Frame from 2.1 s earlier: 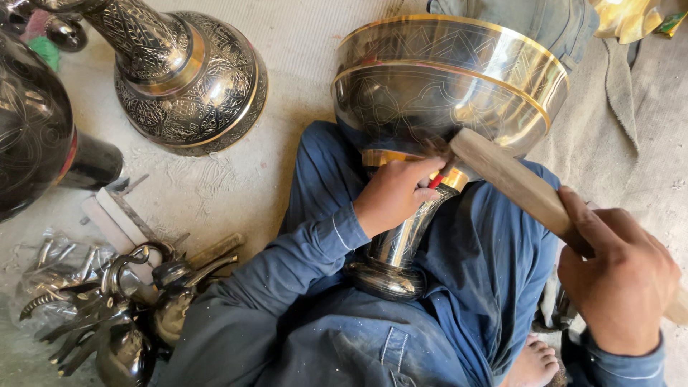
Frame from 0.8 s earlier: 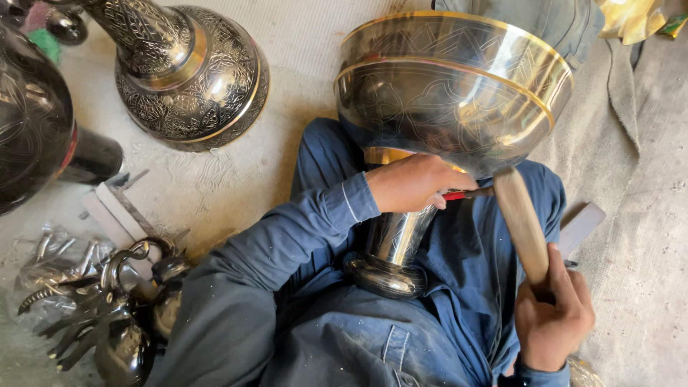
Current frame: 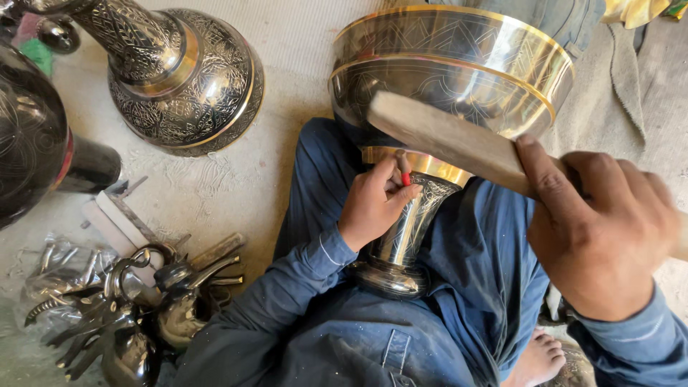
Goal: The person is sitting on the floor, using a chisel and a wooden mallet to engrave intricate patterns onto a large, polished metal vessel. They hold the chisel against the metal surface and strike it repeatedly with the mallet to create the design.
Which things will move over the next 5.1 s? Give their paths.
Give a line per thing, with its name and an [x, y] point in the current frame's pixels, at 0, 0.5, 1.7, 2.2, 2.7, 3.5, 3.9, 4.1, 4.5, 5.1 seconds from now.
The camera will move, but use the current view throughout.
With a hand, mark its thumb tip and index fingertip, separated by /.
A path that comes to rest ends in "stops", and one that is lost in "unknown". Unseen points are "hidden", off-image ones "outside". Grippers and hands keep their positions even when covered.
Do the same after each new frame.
small chisel with red grip: [405, 172] [399, 182] [455, 170] [475, 187] [473, 192] [473, 181] [444, 162] [421, 167] [423, 167] [478, 197]
wooden mallet stick: [500, 159] [502, 175] [573, 179] [572, 231] [563, 238] [543, 201] [535, 160] [506, 163] [505, 147] [556, 237]
left hand: [419, 189]/[409, 170] [417, 190]/[402, 174] [450, 186]/[463, 157] [453, 198]/[461, 187] [450, 204]/[486, 188] [460, 193]/[484, 168] [445, 182]/[447, 149] [434, 180]/[421, 162] [433, 183]/[421, 162] [453, 213]/[495, 191]
right hand: [544, 181]/[516, 148] [560, 188]/[525, 156] [593, 242]/[599, 199] [538, 271]/[564, 252] [530, 275]/[569, 255] [563, 254]/[587, 220] [597, 208]/[587, 164] [576, 186]/[549, 144] [590, 198]/[551, 154] [537, 273]/[575, 252]

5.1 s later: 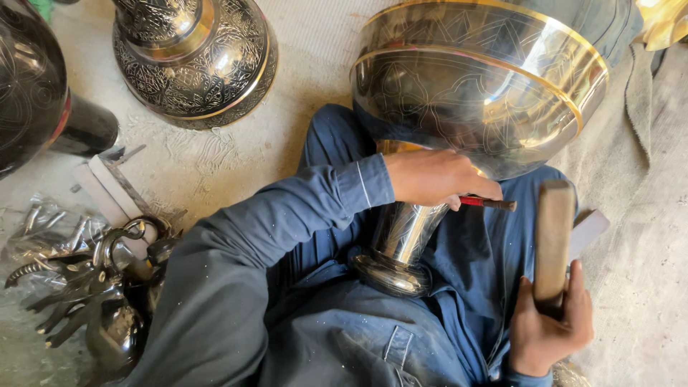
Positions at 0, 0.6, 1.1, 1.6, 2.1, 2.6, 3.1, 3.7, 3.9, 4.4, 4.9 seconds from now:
small chisel with red grip: [483, 202] [474, 186] [448, 158] [414, 165] [419, 173] [426, 170] [432, 168] [471, 179] [475, 187] [480, 210] [325, 16]
wooden mallet stick: [553, 249] [542, 220] [558, 158] [511, 151] [542, 173] [500, 222] [533, 177] [569, 215] [548, 232] [553, 262] [590, 257]
left hand: [456, 216]/[501, 198] [455, 203]/[485, 179] [445, 179]/[451, 145] [428, 180]/[416, 170] [432, 186]/[419, 170] [418, 192]/[417, 179] [440, 187]/[434, 167] [458, 195]/[469, 175] [457, 198]/[466, 185] [450, 217]/[473, 206] [344, 23]/[347, 11]
right hand: [530, 282]/[571, 266] [550, 274]/[577, 245] [601, 203]/[608, 161] [563, 171]/[527, 135] [593, 193]/[560, 154] [547, 223]/[524, 192] [596, 221]/[572, 181] [579, 266]/[600, 228] [556, 279]/[582, 247] [518, 288]/[554, 271] [534, 288]/[560, 277]

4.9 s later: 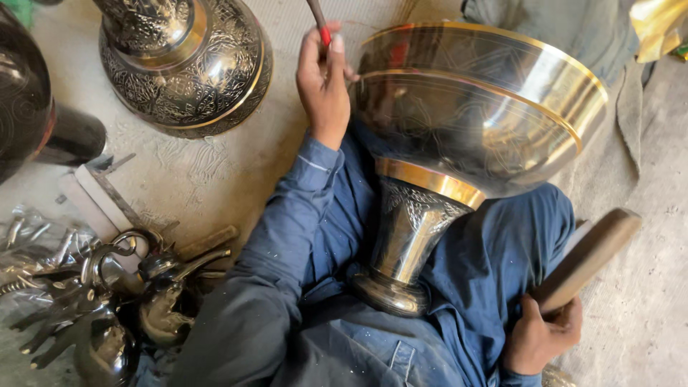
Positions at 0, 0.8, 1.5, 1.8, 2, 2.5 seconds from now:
large engraved metal vessel: [459, 131] [471, 152] [462, 139] [462, 137] [459, 131] [459, 127]
small chisel with red grip: [321, 26] [341, 72] [343, 45] [350, 33] [344, 39] [404, 171]
wooden mallet stick: [581, 264] [595, 274] [569, 250] [565, 248] [565, 244] [571, 254]
left hand: [341, 33]/[343, 21] [349, 62]/[363, 65] [353, 28]/[359, 46] [361, 20]/[363, 42] [354, 28]/[362, 32] [409, 182]/[411, 172]
right hand: [527, 295]/[552, 284] [554, 308]/[574, 296] [531, 279]/[550, 273] [529, 278]/[545, 275] [528, 275]/[546, 268] [534, 272]/[547, 267]

